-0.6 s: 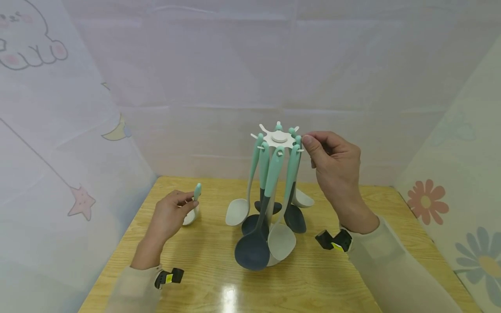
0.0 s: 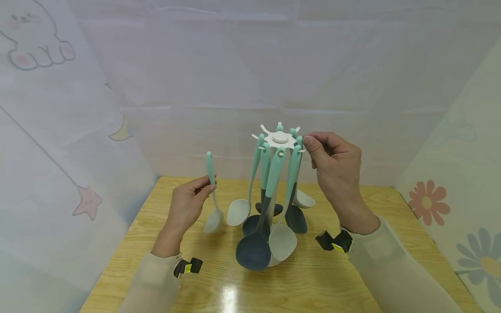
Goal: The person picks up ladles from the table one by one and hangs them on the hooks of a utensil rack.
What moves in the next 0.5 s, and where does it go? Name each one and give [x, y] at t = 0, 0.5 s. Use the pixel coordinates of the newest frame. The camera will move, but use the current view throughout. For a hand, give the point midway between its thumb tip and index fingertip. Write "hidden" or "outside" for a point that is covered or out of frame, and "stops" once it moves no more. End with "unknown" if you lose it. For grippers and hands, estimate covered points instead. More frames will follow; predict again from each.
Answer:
white ladle with mint green handle: [214, 193] [228, 168]
left hand: [219, 182] [237, 157]

